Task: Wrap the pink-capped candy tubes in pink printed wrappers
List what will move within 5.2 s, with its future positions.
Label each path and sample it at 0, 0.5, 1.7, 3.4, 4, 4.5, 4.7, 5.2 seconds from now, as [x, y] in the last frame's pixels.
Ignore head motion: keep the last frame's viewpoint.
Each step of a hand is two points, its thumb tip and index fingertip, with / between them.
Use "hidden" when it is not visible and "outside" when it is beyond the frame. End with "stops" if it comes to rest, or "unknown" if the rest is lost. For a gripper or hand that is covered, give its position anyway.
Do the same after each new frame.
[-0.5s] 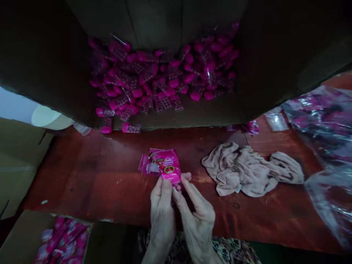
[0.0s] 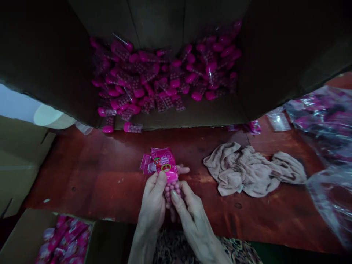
pink-capped candy tube: [172, 186] [175, 189] [172, 189] [169, 190] [169, 188] [158, 193] [153, 191] [73, 232]
pink printed wrapper: [166, 166] [164, 173] [170, 170] [164, 178] [166, 179] [157, 187] [153, 188] [71, 230]
left hand: [166, 169]/[179, 167] [166, 180]/[182, 175] [173, 181]/[184, 178] unknown
right hand: [175, 193]/[171, 188] [177, 202]/[170, 192] [176, 202]/[173, 187] [167, 196]/[161, 190] [170, 192]/[167, 203] [166, 200]/[160, 188] [166, 202]/[158, 194] [187, 197]/[183, 189]

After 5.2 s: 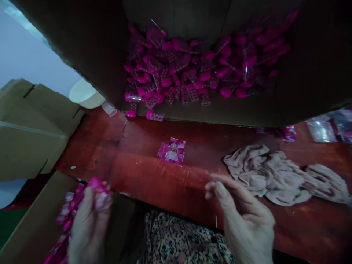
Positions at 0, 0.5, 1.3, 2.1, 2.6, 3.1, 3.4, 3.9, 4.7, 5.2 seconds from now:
pink printed wrapper: hidden hidden hidden hidden hidden [183, 156] [185, 154] [180, 149] [184, 162] [187, 161]
pink printed wrapper: [175, 151] [175, 151] [175, 151] [174, 147] [186, 155] [194, 157] [201, 155] [204, 153] stops
crumpled beige cloth: [279, 177] [279, 177] [297, 174] [282, 176] stops
right hand: [212, 184]/[208, 177] [174, 155]/[172, 156] [270, 173]/[270, 163] [176, 147]/[182, 137] [190, 157]/[182, 147] [204, 160]/[200, 158] [211, 157]/[208, 157] [213, 157]/[211, 155] stops

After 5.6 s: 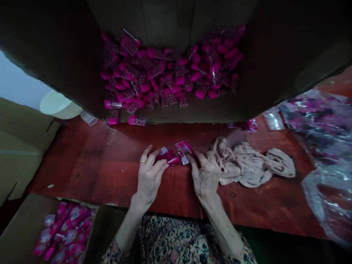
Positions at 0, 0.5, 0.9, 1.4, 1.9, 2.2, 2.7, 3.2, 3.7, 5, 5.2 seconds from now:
pink-capped candy tube: [137, 120] [137, 120] [137, 120] [137, 120] [137, 120] [137, 120] [137, 120] [140, 132] [141, 162] [170, 166] [170, 165]
pink printed wrapper: [169, 158] [152, 156] [163, 179] [161, 190] [158, 184] [151, 177] [132, 171] [101, 167] [104, 159] [149, 147] [151, 148]
left hand: [163, 163]/[168, 162] [144, 157]/[147, 156] [149, 174]/[162, 174] [162, 177]/[161, 178] [155, 178]/[153, 164] [155, 172]/[156, 170] [134, 165]/[135, 165] [103, 159]/[98, 161] [104, 152]/[104, 154] [154, 152]/[156, 150] [157, 155]/[161, 156]
right hand: [192, 154]/[191, 152] [194, 155]/[190, 153] [174, 175]/[173, 174] [168, 184]/[167, 179] [165, 179]/[164, 189] [162, 176]/[158, 179] [148, 161]/[148, 169] [138, 133]/[138, 130] [127, 169]/[140, 167] [161, 171]/[163, 159] [163, 170]/[164, 160]

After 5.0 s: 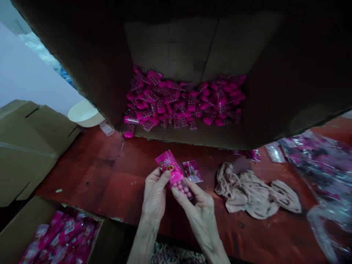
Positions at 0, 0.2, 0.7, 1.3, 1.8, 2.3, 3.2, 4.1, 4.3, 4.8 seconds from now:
pink-capped candy tube: [181, 185] [181, 184] [180, 185] [173, 179] [174, 180] [171, 179] [155, 181] hidden hidden hidden
pink printed wrapper: [168, 164] [170, 165] [174, 170] [168, 171] [169, 173] [169, 173] [153, 176] hidden hidden hidden
crumpled beige cloth: [256, 193] [256, 193] [256, 193] [256, 193] [256, 193] [256, 193] [256, 193] [263, 192] [259, 189] [249, 192]
left hand: [172, 169]/[172, 167] [174, 172]/[176, 174] [178, 178]/[179, 175] [174, 175]/[176, 177] [174, 178]/[177, 180] [170, 175]/[173, 181] [150, 178]/[157, 178] [229, 198]/[235, 191] [198, 183]/[199, 185] [160, 180]/[158, 176]
right hand: [175, 188]/[176, 177] [176, 188]/[176, 178] [175, 188]/[175, 179] [178, 189]/[175, 182] [180, 187]/[176, 182] [176, 188]/[173, 182] [180, 191]/[182, 185] unknown

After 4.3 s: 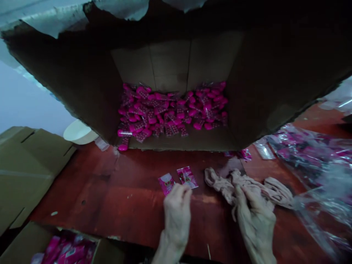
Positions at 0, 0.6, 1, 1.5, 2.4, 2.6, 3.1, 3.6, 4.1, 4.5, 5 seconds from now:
pink printed wrapper: [167, 183] [166, 185] [168, 195] [170, 208] [166, 200] [166, 196] [157, 183] [138, 183] [132, 175] [145, 172] [151, 173]
pink-capped candy tube: hidden hidden hidden hidden hidden hidden hidden hidden [171, 140] [166, 180] [172, 187]
left hand: [191, 190]/[192, 191] [154, 191]/[153, 187] [169, 186]/[169, 188] [176, 201]/[171, 190] [171, 200]/[172, 197] [168, 203]/[166, 192] [158, 181]/[160, 181] [136, 178]/[136, 179] [131, 173]/[130, 173] [142, 169]/[143, 168] [149, 168]/[152, 169]
right hand: [234, 190]/[231, 183] [172, 179]/[169, 180] [172, 190]/[171, 178] [170, 197]/[169, 192] [176, 198]/[179, 186] [175, 195]/[176, 191] [166, 185]/[164, 182] [171, 132]/[174, 129] [168, 147]/[174, 142] [165, 185]/[170, 177] [173, 192]/[175, 184]

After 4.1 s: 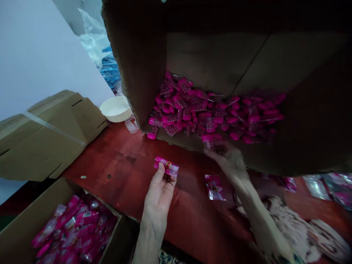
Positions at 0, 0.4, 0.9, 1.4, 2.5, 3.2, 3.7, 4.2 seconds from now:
pink printed wrapper: [166, 166] [181, 168] [193, 173] [199, 174] [204, 179] [200, 179] [200, 182] [202, 187]
pink-capped candy tube: [210, 143] [208, 185] [215, 195] [211, 198] [214, 200] [212, 197] [214, 201] [215, 207]
left hand: [162, 164]/[163, 164] [177, 164]/[180, 163] [191, 167]/[192, 168] [204, 175]/[201, 170] [212, 191]/[207, 185] [207, 188]/[208, 190] [208, 193]/[209, 194] [213, 198]/[215, 196]
right hand: [206, 149]/[211, 146] [207, 190]/[213, 182] [215, 200]/[219, 192] [213, 205]/[217, 195] [214, 207]/[218, 195] [209, 208]/[211, 192] [211, 209]/[212, 194] [209, 214]/[216, 199]

